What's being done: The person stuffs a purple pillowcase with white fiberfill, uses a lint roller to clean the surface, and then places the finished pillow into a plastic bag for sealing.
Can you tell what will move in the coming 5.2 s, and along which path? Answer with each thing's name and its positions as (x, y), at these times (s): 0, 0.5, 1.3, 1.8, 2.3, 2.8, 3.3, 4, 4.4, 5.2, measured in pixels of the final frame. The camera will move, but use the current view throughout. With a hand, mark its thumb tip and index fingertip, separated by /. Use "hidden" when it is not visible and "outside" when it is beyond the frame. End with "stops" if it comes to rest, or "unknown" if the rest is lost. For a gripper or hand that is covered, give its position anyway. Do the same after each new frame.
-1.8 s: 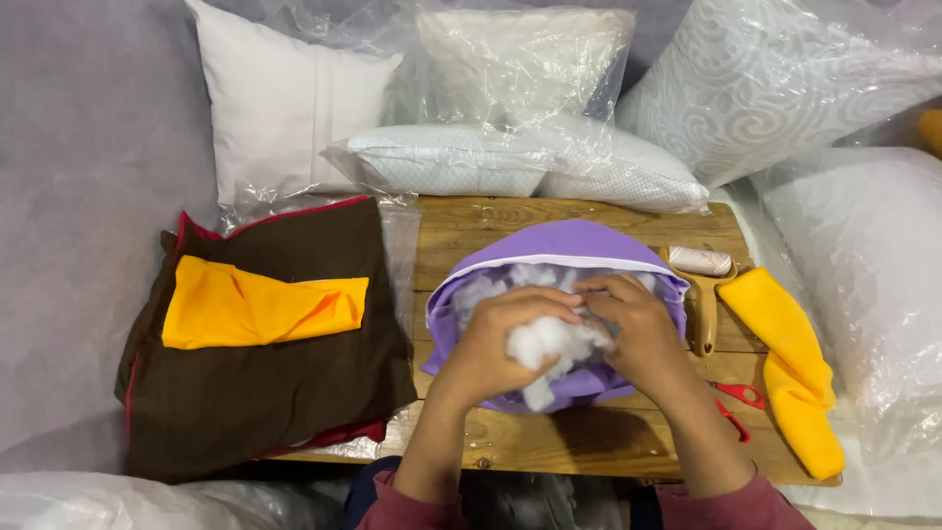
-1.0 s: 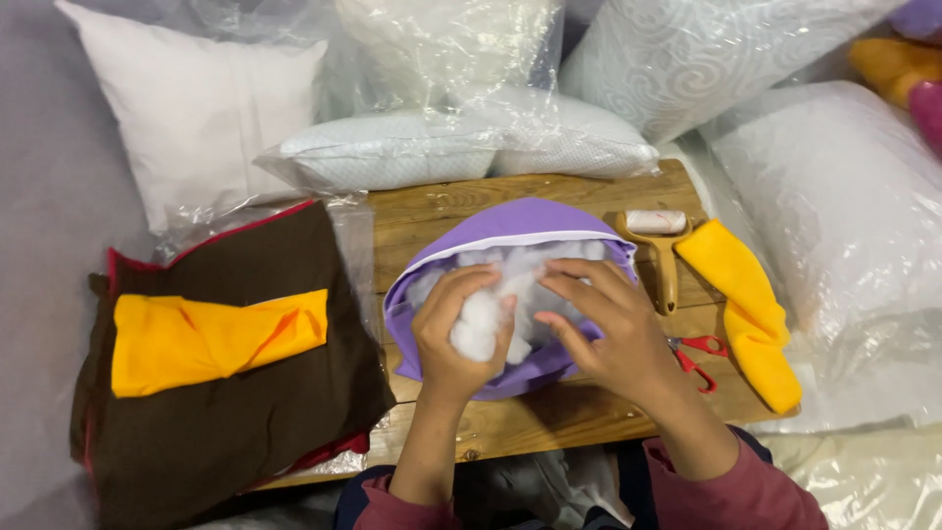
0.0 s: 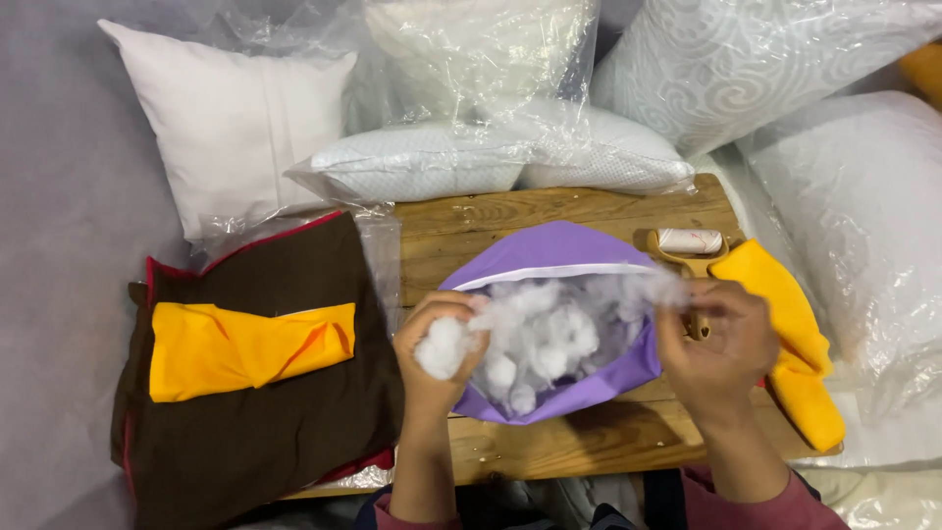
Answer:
clump of white fiberfill: (445, 346) (471, 341) (485, 354) (520, 351) (460, 354) (487, 332) (477, 319) (463, 324) (476, 320) (479, 328)
left hand: (488, 339)/(473, 323) (511, 331)/(501, 314) (521, 353)/(515, 343) (545, 375)/(548, 316) (495, 354)/(498, 324) (480, 338)/(489, 323) (514, 323)/(492, 278) (507, 327)/(494, 309) (497, 341)/(483, 274) (497, 330)/(505, 295)
right hand: (668, 300)/(707, 297) (621, 322)/(607, 305) (587, 339)/(569, 330) (567, 350)/(558, 331) (654, 309)/(638, 296) (613, 342)/(594, 320) (562, 313)/(553, 320) (601, 306)/(587, 295) (560, 307)/(561, 279) (629, 301)/(611, 278)

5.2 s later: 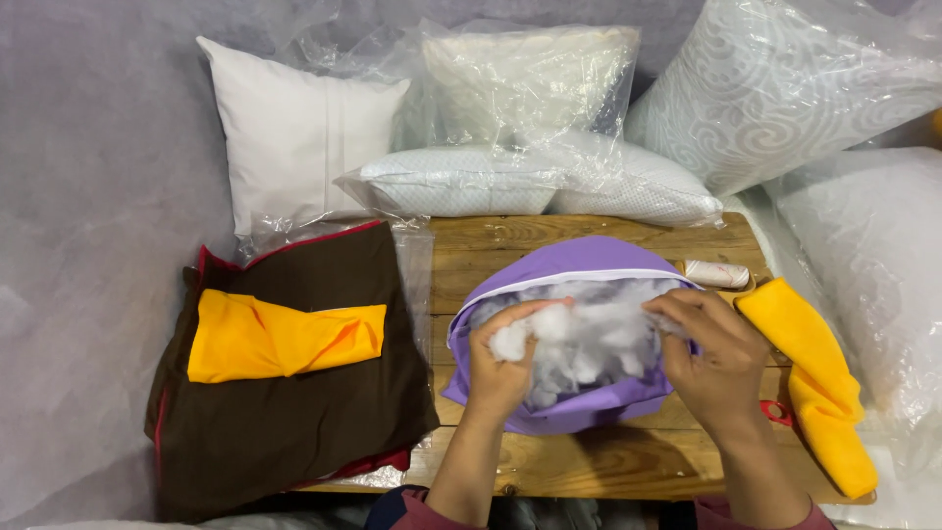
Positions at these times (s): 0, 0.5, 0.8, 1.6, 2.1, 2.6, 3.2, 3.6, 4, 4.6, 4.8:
clump of white fiberfill: (518, 337) (539, 328) (563, 355) (543, 334) (535, 350) (494, 344) (528, 341) (518, 353) (546, 350) stops
left hand: (533, 342)/(546, 309) (542, 344)/(527, 310) (586, 367)/(580, 338) (580, 356)/(558, 299) (570, 342)/(561, 329) (528, 342)/(525, 326) (551, 351)/(552, 326) (551, 359)/(551, 337) (549, 353)/(569, 318) (534, 376)/(559, 332) (520, 371)/(540, 331)
right hand: (666, 326)/(651, 301) (607, 366)/(600, 347) (597, 373)/(583, 340) (649, 343)/(635, 319) (642, 330)/(642, 312) (719, 325)/(707, 291) (605, 358)/(597, 331) (633, 340)/(620, 324) (617, 327)/(607, 322) (595, 338)/(603, 309) (591, 352)/(594, 334)

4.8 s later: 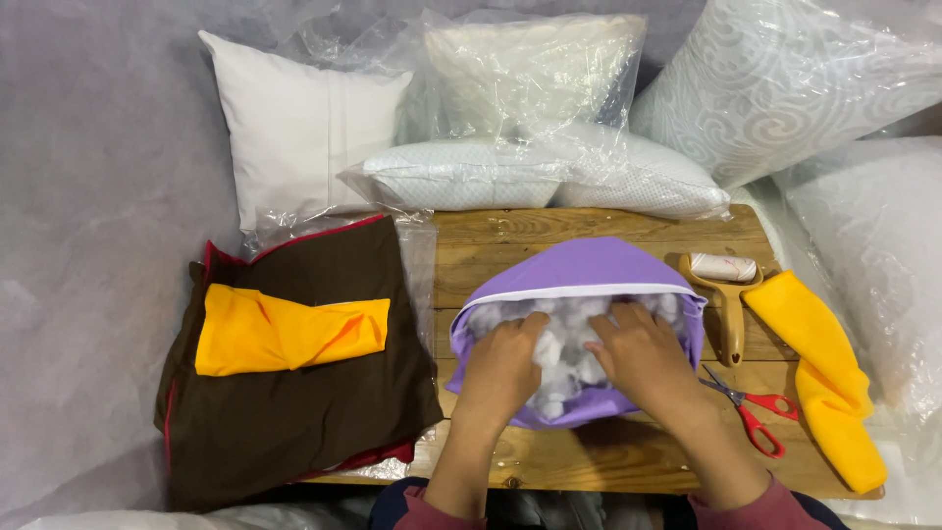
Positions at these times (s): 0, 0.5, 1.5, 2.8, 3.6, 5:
clump of white fiberfill: (548, 347) (537, 342) (473, 317) (548, 362) (544, 348) (440, 355)
left hand: (522, 362)/(542, 322) (575, 361)/(558, 285) (500, 321)/(483, 291) (537, 357)/(582, 328) (528, 354)/(553, 326) (491, 370)/(440, 344)
right hand: (594, 344)/(597, 325) (596, 353)/(594, 309) (593, 322)/(570, 317) (641, 306)/(628, 301) (624, 323)/(618, 306) (661, 312)/(678, 299)

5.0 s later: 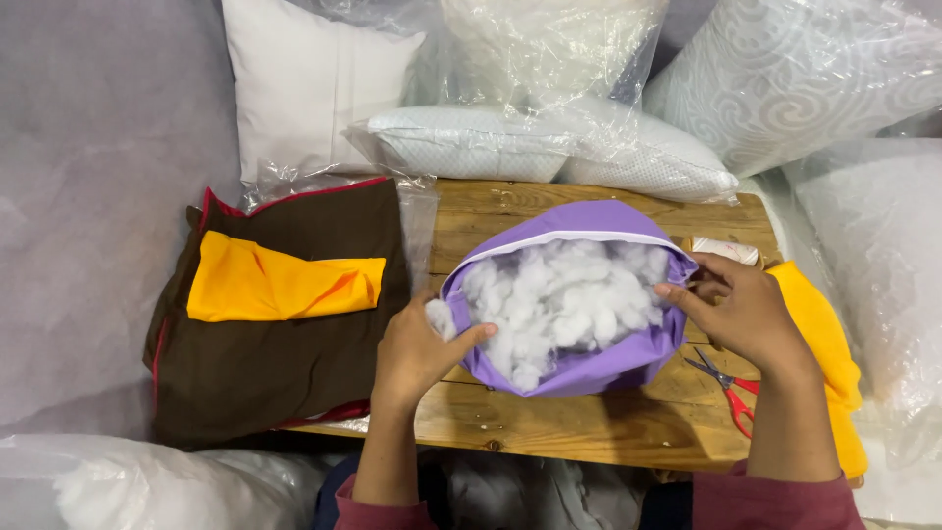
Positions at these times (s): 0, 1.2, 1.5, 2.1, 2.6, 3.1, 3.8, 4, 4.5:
purple pillowcase: (568, 299) (588, 303) (593, 305) (594, 316) stops
clump of white fiberfill: (440, 318) (431, 289) (444, 295) (534, 304) (582, 322) (461, 278) (580, 343) (575, 321) hidden
left hand: (489, 335)/(440, 308) (460, 271)/(471, 285) (475, 285)/(472, 310) (531, 327)/(539, 278) (557, 339)/(567, 323) (458, 283)/(454, 274) (572, 354)/(576, 327) (545, 329)/(538, 329) (580, 348)/(588, 315)
right hand: (663, 292)/(681, 281) (724, 259)/(730, 300) (692, 290)/(699, 267) (644, 322)/(645, 289) (664, 323)/(647, 295) (778, 275)/(800, 262) (613, 358)/(603, 326) (671, 326)/(656, 302) (614, 355)/(600, 309)

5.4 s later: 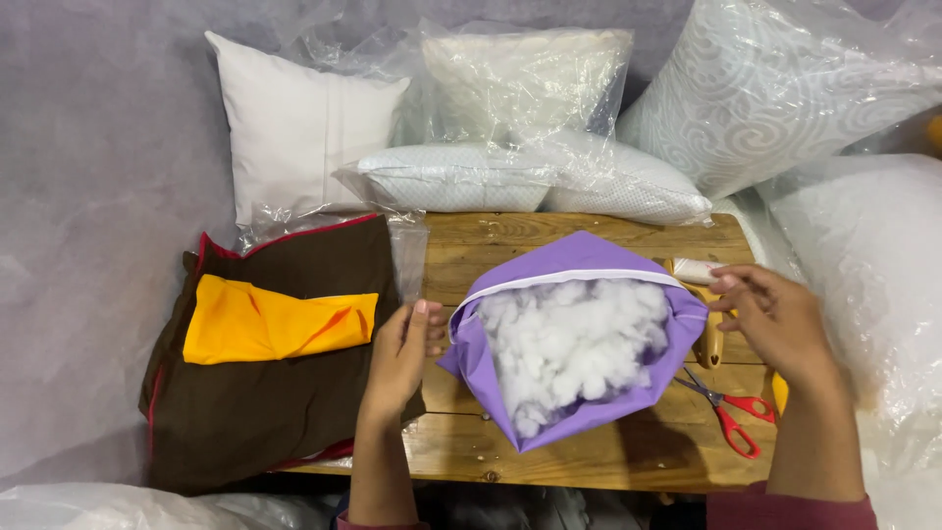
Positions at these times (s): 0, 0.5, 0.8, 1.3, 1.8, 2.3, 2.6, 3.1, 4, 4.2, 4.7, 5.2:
purple pillowcase: (575, 339) (581, 336) (602, 351) (652, 473) (625, 269) (551, 324) (545, 333) (547, 349) (540, 334) stops
left hand: (428, 309)/(445, 313) (457, 329)/(464, 308) (449, 316)/(441, 302) (352, 339)/(383, 343) (346, 224)/(357, 202) (445, 440)/(446, 430) (627, 522)/(617, 504) (643, 500)/(639, 468) (641, 479)/(614, 473) (660, 479)/(638, 469) (638, 467)/(634, 481) (643, 495)/(634, 500)
right hand: (722, 288)/(710, 281) (709, 315)/(684, 293) (747, 309)/(759, 296) (925, 317)/(893, 329) outside/(908, 169) (688, 433)/(675, 433) (713, 414)/(700, 399) (683, 469)/(676, 460) (647, 467)/(650, 464) (647, 467)/(648, 464) (646, 466)/(661, 478) (651, 470)/(671, 487)

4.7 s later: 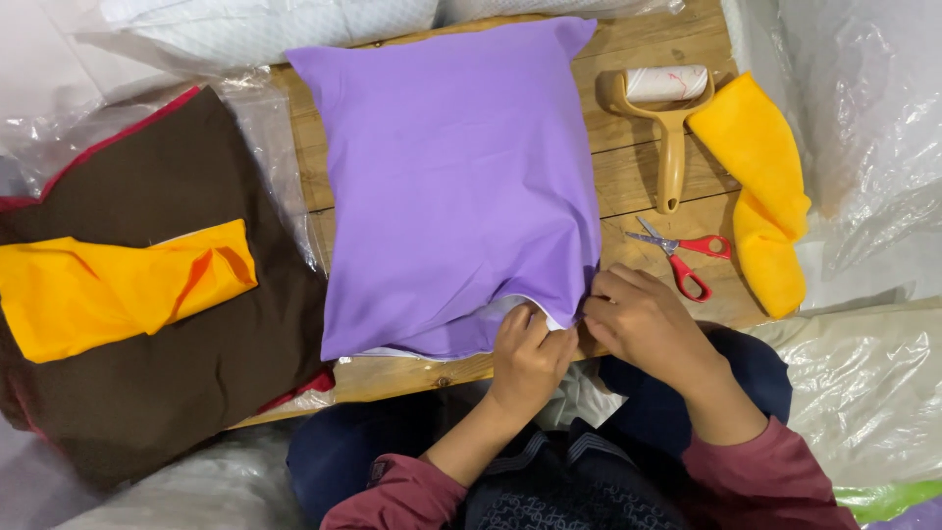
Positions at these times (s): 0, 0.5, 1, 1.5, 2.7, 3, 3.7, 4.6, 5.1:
purple pillowcase: (459, 191) (459, 190) (460, 191) (471, 205) (491, 211) (499, 260) (482, 214) (480, 207) (497, 191)
left hand: (574, 318)/(569, 332) (577, 341)/(569, 346) (576, 339)/(569, 340) (586, 338)/(585, 336) (353, 387)/(345, 393) (373, 291)/(285, 224) (467, 156)/(435, 117) (418, 148)/(311, 135) (432, 186)/(398, 168)
right hand: (583, 311)/(597, 320) (588, 315)/(607, 327) (610, 330)/(604, 322) (609, 339)/(597, 326) (670, 281)/(677, 279) (665, 215)/(679, 152) (471, 153)/(469, 117) (524, 82)/(577, 69) (577, 130)/(597, 110)

